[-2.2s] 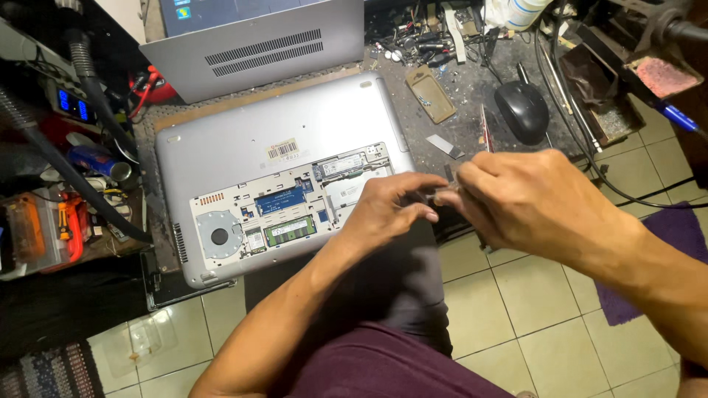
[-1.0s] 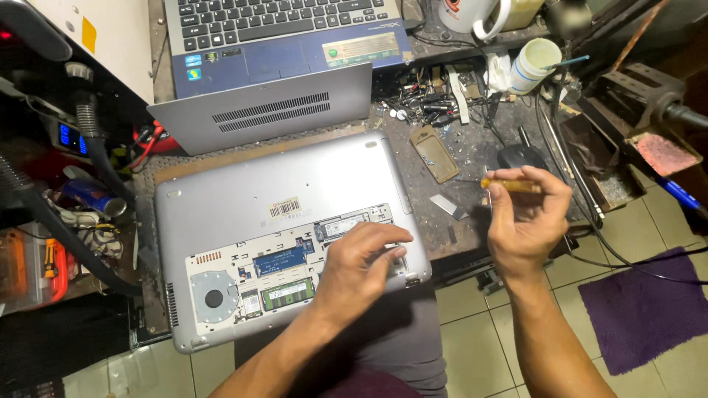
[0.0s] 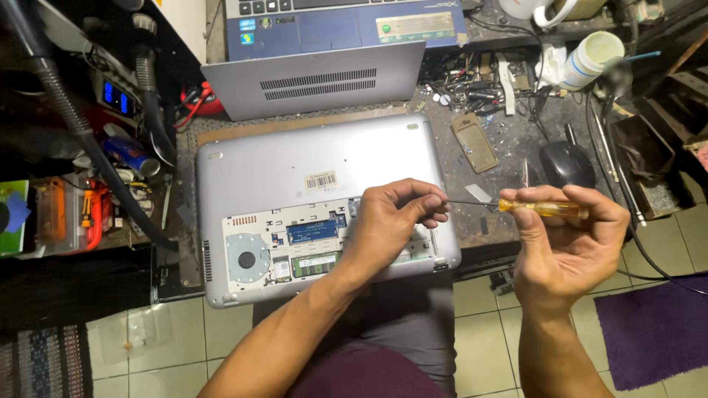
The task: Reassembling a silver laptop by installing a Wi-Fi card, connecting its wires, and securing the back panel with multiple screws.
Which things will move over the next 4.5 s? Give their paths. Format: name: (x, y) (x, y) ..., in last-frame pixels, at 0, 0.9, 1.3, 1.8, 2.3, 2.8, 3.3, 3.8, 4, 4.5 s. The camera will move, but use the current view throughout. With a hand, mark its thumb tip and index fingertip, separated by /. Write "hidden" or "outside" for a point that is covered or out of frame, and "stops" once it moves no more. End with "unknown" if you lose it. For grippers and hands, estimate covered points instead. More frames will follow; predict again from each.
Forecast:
yellow-handled screwdriver: (517, 207) (421, 269) (423, 299) (396, 318) (393, 318) (393, 317) (395, 322) stops
left hand: (441, 197)/(446, 197) (377, 252)/(373, 253) (389, 296)/(372, 230) (371, 285)/(361, 249) (373, 282)/(370, 254) (372, 283)/(370, 260) (377, 282)/(370, 284) (381, 285)/(368, 288) (382, 287)/(369, 288) (380, 284)/(373, 267)
right hand: (523, 204)/(569, 194) (436, 266)/(462, 247) (436, 303)/(467, 280) (414, 324)/(414, 334) (408, 327)/(410, 332) (411, 327)/(412, 331) (415, 333)/(421, 335) (419, 328)/(429, 329) (416, 331)/(422, 335) (415, 329)/(420, 330)

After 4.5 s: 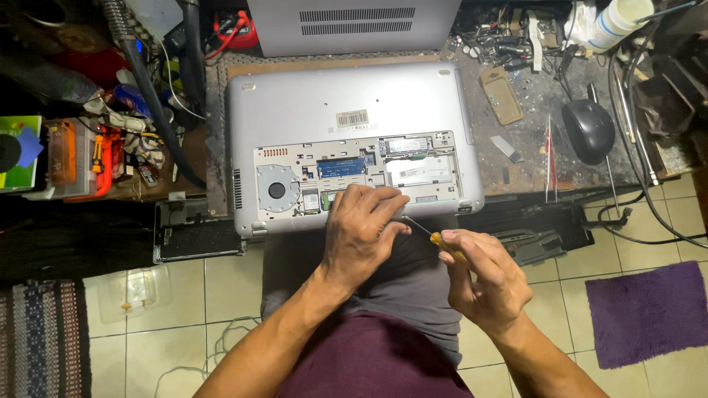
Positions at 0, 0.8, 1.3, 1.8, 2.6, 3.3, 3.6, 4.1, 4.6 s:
yellow-handled screwdriver: (438, 239) (434, 236) (428, 236) (419, 241) stops
left hand: (410, 219)/(406, 199) (407, 217)/(405, 215) (406, 217)/(404, 213) (402, 217)/(403, 209) (400, 227)/(414, 224) (420, 235)/(424, 228) (415, 233)/(420, 226) (415, 230)/(419, 213) (400, 214)/(400, 192)
right hand: (451, 250)/(462, 242) (438, 244)/(449, 231) (444, 247)/(451, 237) (420, 267)/(423, 254) (422, 265)/(431, 247) (421, 262)/(412, 263) (438, 259)/(417, 251) (426, 257)/(411, 262) (425, 258)/(418, 264)

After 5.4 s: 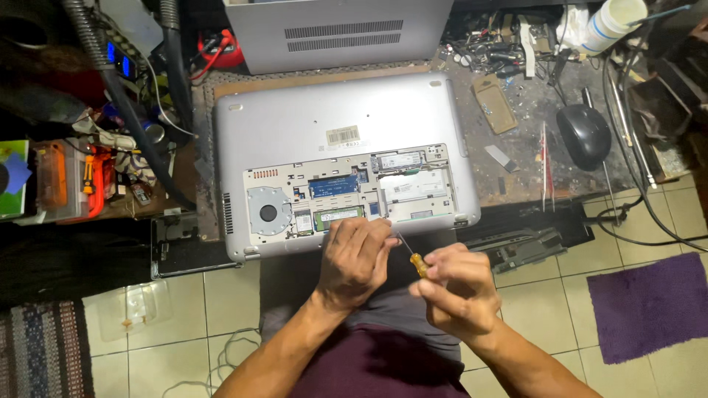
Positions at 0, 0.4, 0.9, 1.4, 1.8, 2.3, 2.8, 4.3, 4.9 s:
yellow-handled screwdriver: (417, 262) (554, 126) (560, 115) (567, 150) (429, 213) (392, 221) (363, 250) (321, 276) (320, 278)
left hand: (394, 234)/(389, 231) (386, 240)/(399, 239) (452, 195)/(451, 185) (478, 155)/(488, 143) (379, 199)/(370, 194) (349, 202)/(347, 200) (336, 247)/(296, 182) (318, 240)/(300, 210) (317, 240)/(301, 211)
right hand: (411, 285)/(421, 286) (566, 121)/(594, 109) (574, 110)/(602, 95) (591, 144)/(645, 128) (456, 223)/(492, 203) (408, 225)/(444, 193) (366, 259)/(394, 238) (346, 303)/(327, 298) (331, 304)/(319, 305)

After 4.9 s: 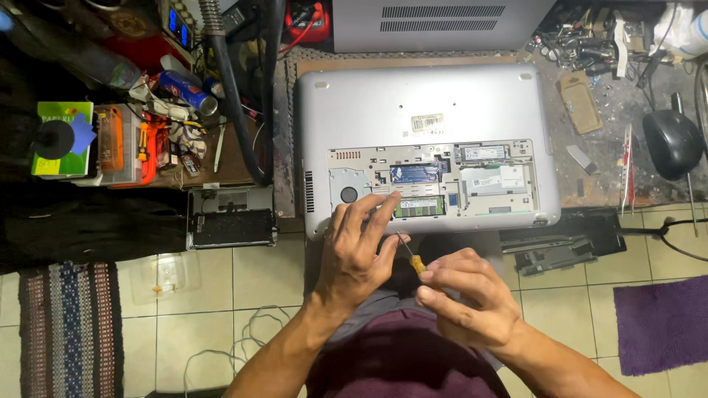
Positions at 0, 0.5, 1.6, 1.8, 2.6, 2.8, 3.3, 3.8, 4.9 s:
yellow-handled screwdriver: (417, 263) (413, 259) (411, 255) (411, 268) (411, 263) (407, 261) (416, 270) (415, 270) (663, 99)
left hand: (400, 225)/(395, 196) (401, 226)/(396, 196) (393, 256)/(411, 240) (398, 255)/(415, 244) (407, 263)/(416, 243) (397, 243)/(393, 230) (395, 247)/(381, 250) (397, 247)/(377, 254) (430, 195)/(429, 193)
right hand: (425, 290)/(421, 290) (436, 294)/(418, 282) (409, 309)/(412, 298) (403, 296)/(399, 304) (415, 309)/(392, 308) (408, 304)/(396, 304) (403, 301)/(406, 314) (416, 303)/(402, 308) (688, 92)/outside

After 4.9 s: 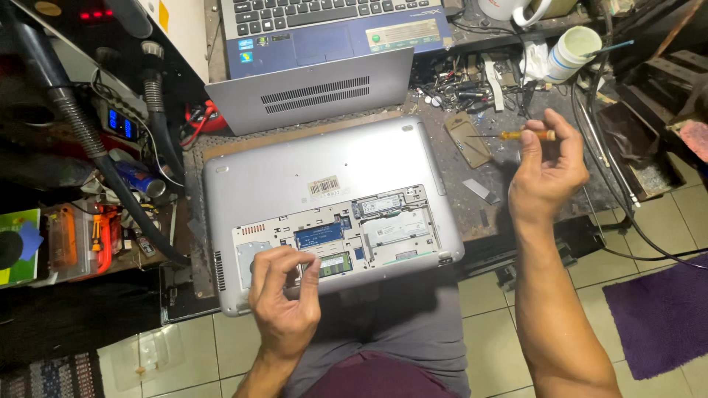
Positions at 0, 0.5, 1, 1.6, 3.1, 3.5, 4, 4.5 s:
yellow-handled screwdriver: (513, 135) (531, 133) (493, 179) (269, 287) (184, 326) (168, 333) (182, 332) hidden
left hand: (313, 261)/(311, 259) (448, 176)/(453, 168) (425, 180)/(427, 181) (268, 277)/(263, 276) (214, 307)/(220, 305) (214, 307)/(220, 305) (207, 317)/(204, 319) (212, 315)/(203, 314)
right hand: (530, 127)/(548, 112) (553, 123)/(573, 108) (524, 171)/(549, 149) (294, 261)/(279, 253) (200, 314)/(157, 305) (190, 321)/(139, 320) (182, 334)/(171, 335) (154, 345)/(189, 330)

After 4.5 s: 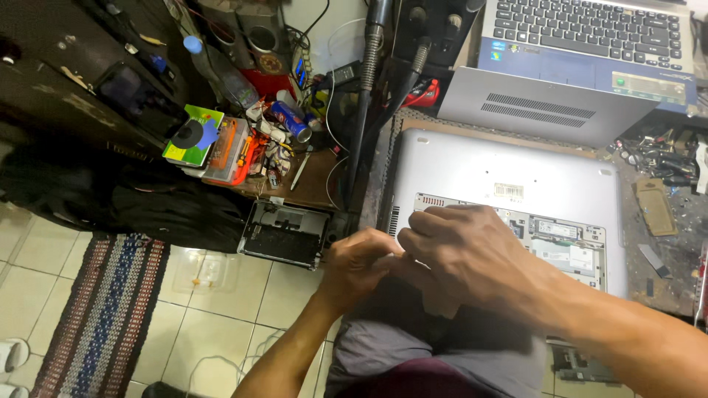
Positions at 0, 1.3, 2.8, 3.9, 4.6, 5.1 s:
yellow-handled screwdriver: hidden hidden outside outside (626, 171) (611, 167)
left hand: (402, 257)/(399, 252) (375, 260)/(397, 254) (669, 240)/(659, 224) (626, 191)/(609, 190) (530, 178)/(533, 158) (497, 175)/(500, 163)
right hand: (388, 257)/(424, 257) (430, 281)/(376, 246) outside outside (637, 170)/(676, 139) (622, 164)/(653, 133)

